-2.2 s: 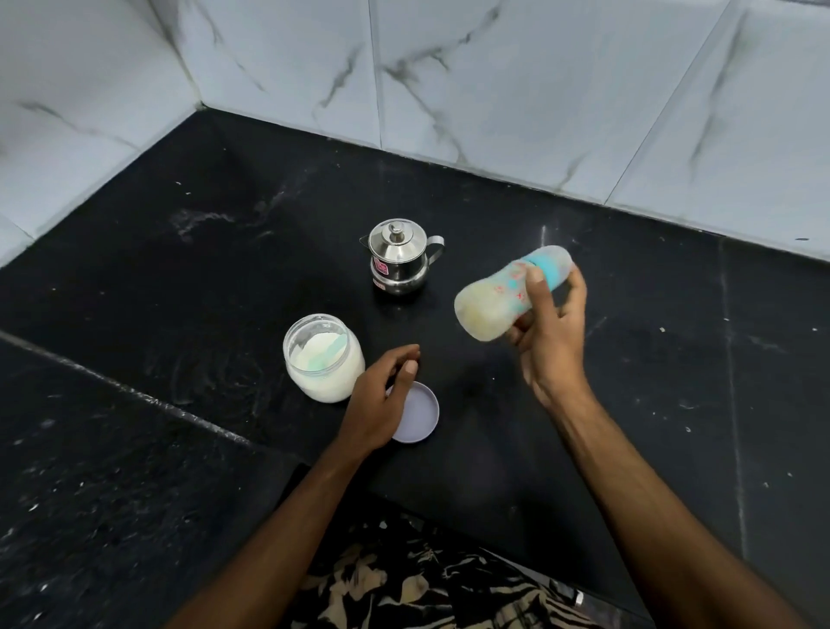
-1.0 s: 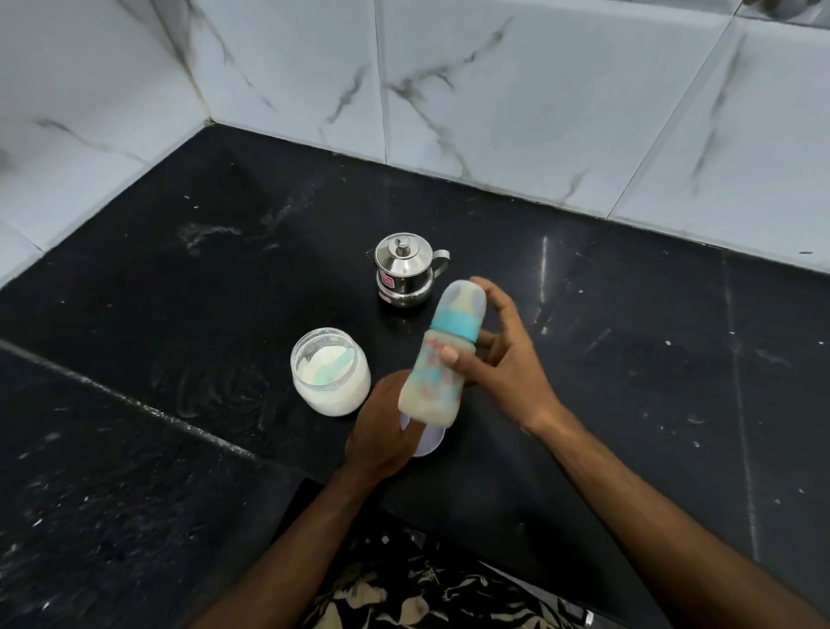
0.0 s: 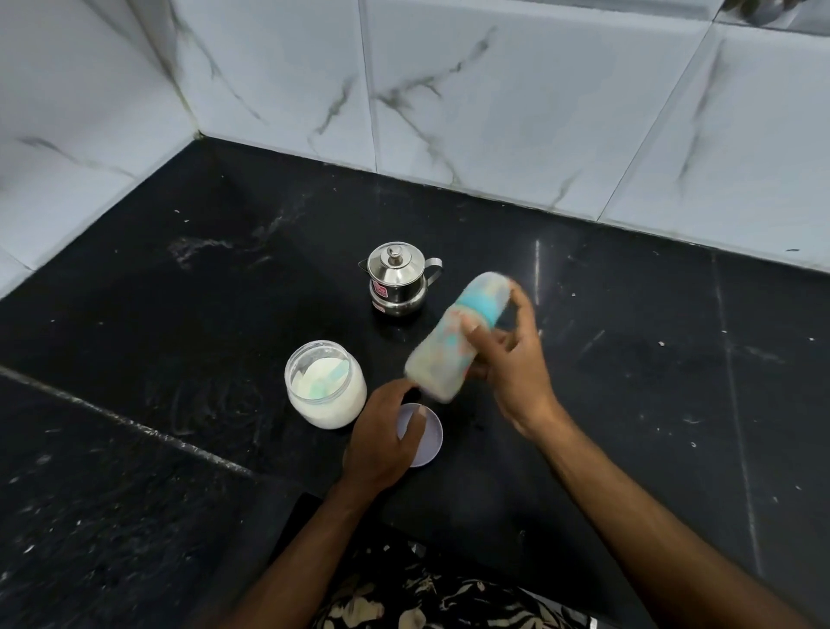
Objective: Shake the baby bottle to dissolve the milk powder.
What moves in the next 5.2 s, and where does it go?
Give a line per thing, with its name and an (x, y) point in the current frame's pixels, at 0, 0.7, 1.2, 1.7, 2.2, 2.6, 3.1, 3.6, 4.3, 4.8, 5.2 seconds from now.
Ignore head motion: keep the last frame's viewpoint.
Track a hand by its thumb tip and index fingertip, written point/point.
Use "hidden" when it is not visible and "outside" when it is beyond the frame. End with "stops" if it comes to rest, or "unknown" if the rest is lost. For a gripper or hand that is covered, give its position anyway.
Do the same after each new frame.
baby bottle with turquoise collar: (458, 337) (468, 326) (441, 362) (484, 312) (436, 358) (435, 362) (463, 320) (441, 351) (435, 347) (431, 346) (450, 324)
right hand: (459, 321)/(492, 279) (472, 314)/(502, 273) (438, 360)/(465, 293) (489, 303)/(519, 268) (438, 352)/(468, 290) (436, 358)/(464, 292) (470, 307)/(503, 267) (448, 343)/(472, 285) (439, 342)/(465, 282) (430, 344)/(460, 283) (448, 314)/(483, 268)

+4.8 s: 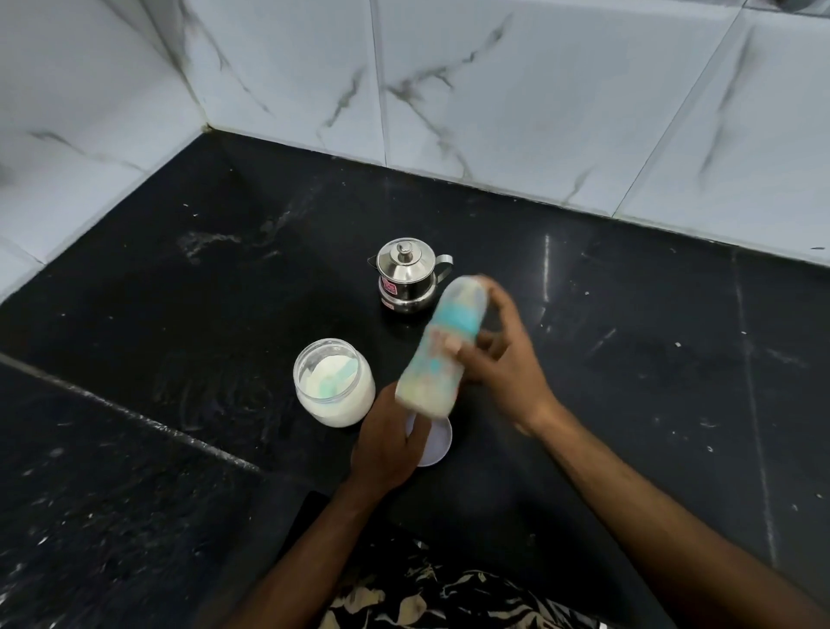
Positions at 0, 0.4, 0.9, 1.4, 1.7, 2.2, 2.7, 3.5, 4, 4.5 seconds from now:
baby bottle with turquoise collar: (442, 346) (461, 324) (450, 326) (437, 350) (429, 365) (451, 331) (473, 300) (440, 346) (442, 358) (487, 294)
left hand: (426, 406)/(416, 382) (427, 406)/(422, 384) (424, 403)/(418, 388) (424, 406)/(415, 382) (437, 409)/(425, 385) (424, 406)/(419, 392) (426, 404)/(426, 383) (425, 408)/(424, 384) (435, 408)/(435, 379) (426, 404)/(427, 382)
right hand: (441, 344)/(472, 281) (460, 314)/(496, 266) (451, 317)/(482, 266) (434, 346)/(465, 279) (423, 364)/(452, 288) (448, 326)/(484, 272) (470, 291)/(505, 253) (437, 341)/(469, 280) (444, 356)/(461, 286) (490, 278)/(523, 248)

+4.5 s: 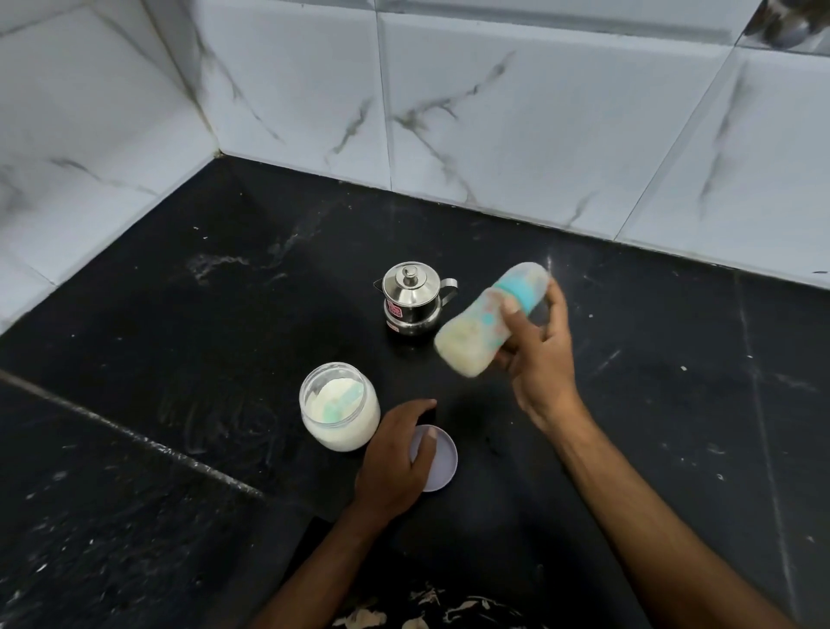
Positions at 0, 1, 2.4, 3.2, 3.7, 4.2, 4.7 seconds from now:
baby bottle with turquoise collar: (492, 319) (443, 364) (432, 402) (441, 379) (474, 332) (448, 362) (440, 377)
right hand: (495, 304)/(527, 274) (440, 361)/(469, 296) (432, 404)/(448, 329) (440, 379)/(461, 311) (477, 324)/(505, 283) (448, 355)/(479, 299) (440, 378)/(458, 306)

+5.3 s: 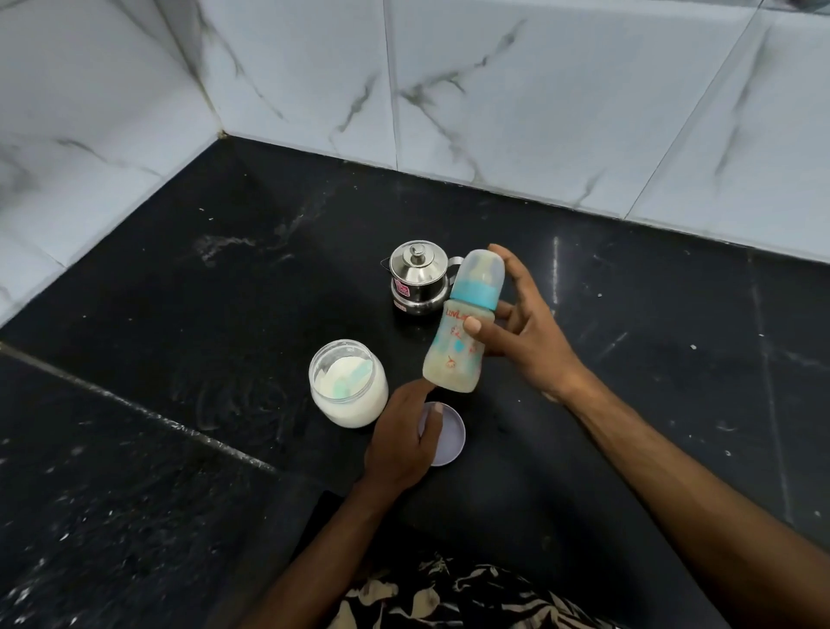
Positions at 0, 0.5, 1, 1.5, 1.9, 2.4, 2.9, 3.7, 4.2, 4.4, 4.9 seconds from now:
baby bottle with turquoise collar: (464, 320) (462, 345) (500, 291) (451, 360) (452, 364) (474, 321) (472, 313) (475, 314) (441, 377) (476, 300) (459, 335)
right hand: (468, 327)/(489, 254) (465, 350)/(473, 271) (503, 286)/(530, 242) (449, 362)/(466, 286) (452, 365)/(464, 290) (475, 313)/(499, 259) (470, 312)/(497, 258) (476, 307)/(505, 256) (436, 382)/(449, 302) (475, 291)/(504, 248) (458, 328)/(482, 269)

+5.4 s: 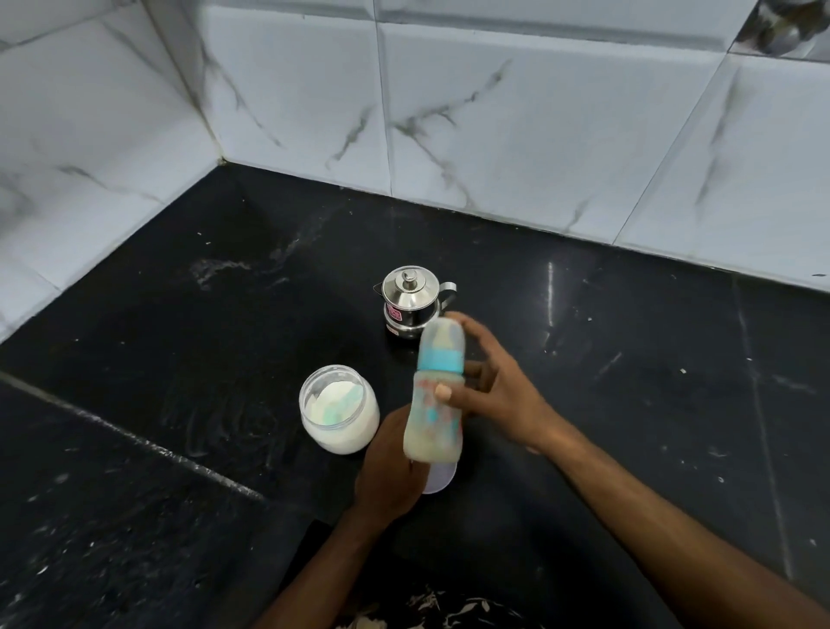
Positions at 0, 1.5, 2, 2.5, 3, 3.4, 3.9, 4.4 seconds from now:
baby bottle with turquoise collar: (436, 390) (437, 390) (440, 381) (475, 332) (439, 395) (434, 399) (444, 374) (445, 341)
right hand: (432, 394)/(445, 318) (435, 389)/(450, 316) (437, 382)/(455, 309) (476, 325)/(501, 283) (437, 390)/(456, 320) (432, 397)/(450, 326) (446, 374)/(464, 306) (442, 353)/(475, 277)

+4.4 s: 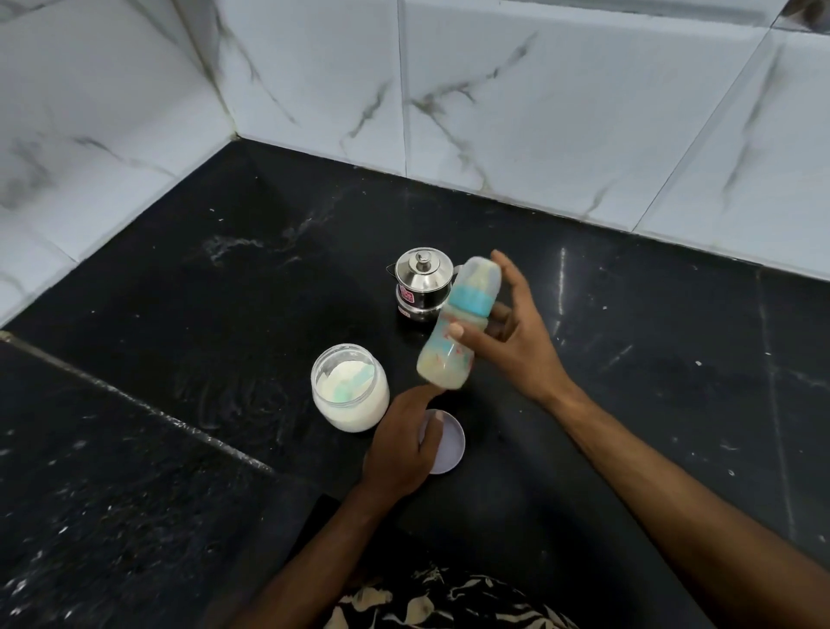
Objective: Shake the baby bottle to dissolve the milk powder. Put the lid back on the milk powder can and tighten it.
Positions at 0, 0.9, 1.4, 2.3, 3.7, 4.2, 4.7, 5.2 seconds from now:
round lavender lid: (441, 442) (441, 442) (441, 442) (425, 423) (288, 397) (290, 398) (294, 395) (296, 395)
left hand: (437, 412)/(439, 392) (436, 410)/(440, 388) (444, 412)/(439, 382) (434, 414)/(420, 390) (368, 416)/(326, 354) stops
right hand: (455, 335)/(491, 260) (446, 336)/(462, 281) (461, 344)/(489, 283) (426, 460)/(441, 382) (340, 410)/(311, 340) (328, 419)/(320, 341) (335, 412)/(326, 330) (338, 417)/(328, 333)

